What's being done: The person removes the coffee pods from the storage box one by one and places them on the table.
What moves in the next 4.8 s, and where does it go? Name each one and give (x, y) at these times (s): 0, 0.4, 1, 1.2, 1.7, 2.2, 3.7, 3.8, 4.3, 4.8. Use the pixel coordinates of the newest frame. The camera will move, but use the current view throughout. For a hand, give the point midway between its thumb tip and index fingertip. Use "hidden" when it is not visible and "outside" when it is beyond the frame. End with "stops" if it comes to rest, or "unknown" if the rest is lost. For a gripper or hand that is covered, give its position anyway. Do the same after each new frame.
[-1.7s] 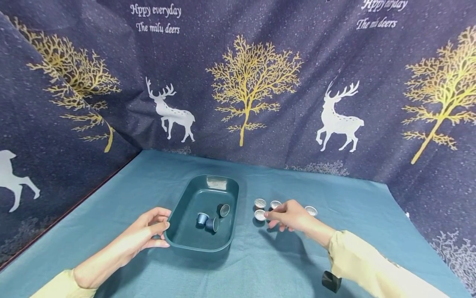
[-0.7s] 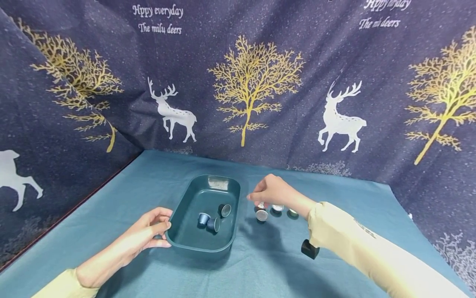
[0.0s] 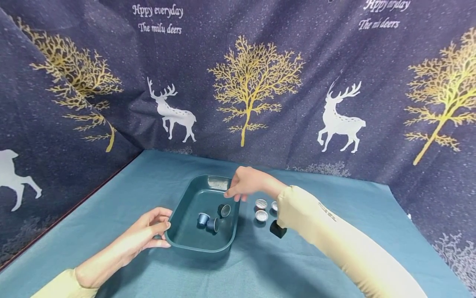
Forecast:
right hand: (227, 198) (217, 192) (203, 200) (203, 206) (201, 216) (196, 219) (195, 221) (196, 221) (195, 222) (199, 223)

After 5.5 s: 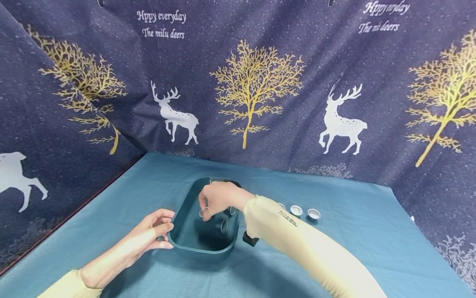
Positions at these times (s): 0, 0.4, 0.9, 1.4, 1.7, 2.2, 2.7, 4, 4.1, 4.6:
light blue coffee pod: (205, 213) (209, 214) (223, 214) (249, 217) (261, 218) (273, 221) (280, 221) stops
right hand: (202, 216) (206, 217) (219, 216) (246, 221) (257, 221) (270, 223) (278, 224) stops

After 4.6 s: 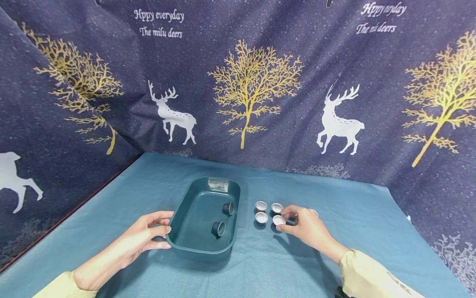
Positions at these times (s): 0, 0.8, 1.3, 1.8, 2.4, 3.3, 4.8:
right hand: (278, 222) (279, 221) (278, 220) (270, 214) (256, 207) (227, 200) (227, 206)

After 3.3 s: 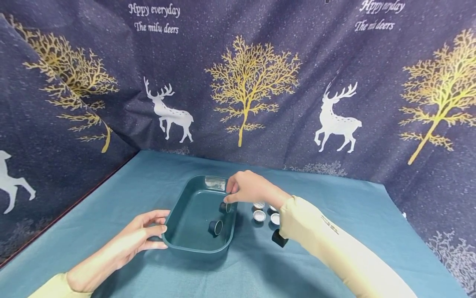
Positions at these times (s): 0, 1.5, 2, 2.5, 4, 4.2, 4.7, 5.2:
black coffee pod: (225, 207) hidden hidden hidden (224, 210) (230, 209) (243, 214) (264, 218)

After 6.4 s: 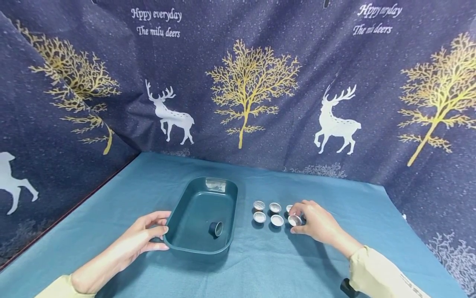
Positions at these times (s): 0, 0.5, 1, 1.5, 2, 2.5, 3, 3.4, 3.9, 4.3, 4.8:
right hand: (290, 226) (290, 228) (291, 229) (291, 228) (291, 225) (290, 222) (282, 214) (271, 209) (256, 206) (244, 205) (223, 209)

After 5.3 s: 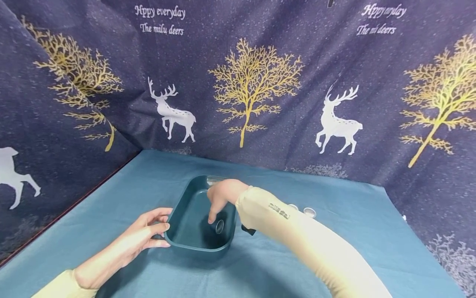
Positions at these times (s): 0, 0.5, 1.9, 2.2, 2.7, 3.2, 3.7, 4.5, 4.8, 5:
navy blue coffee pod: (217, 226) (218, 226) (211, 221) (213, 218) (222, 207) (236, 204) (257, 208) (292, 217) (296, 220) (298, 221)
right hand: (211, 215) (214, 225) (212, 224) (213, 220) (219, 213) (233, 210) (255, 212) (288, 221) (293, 224) (295, 225)

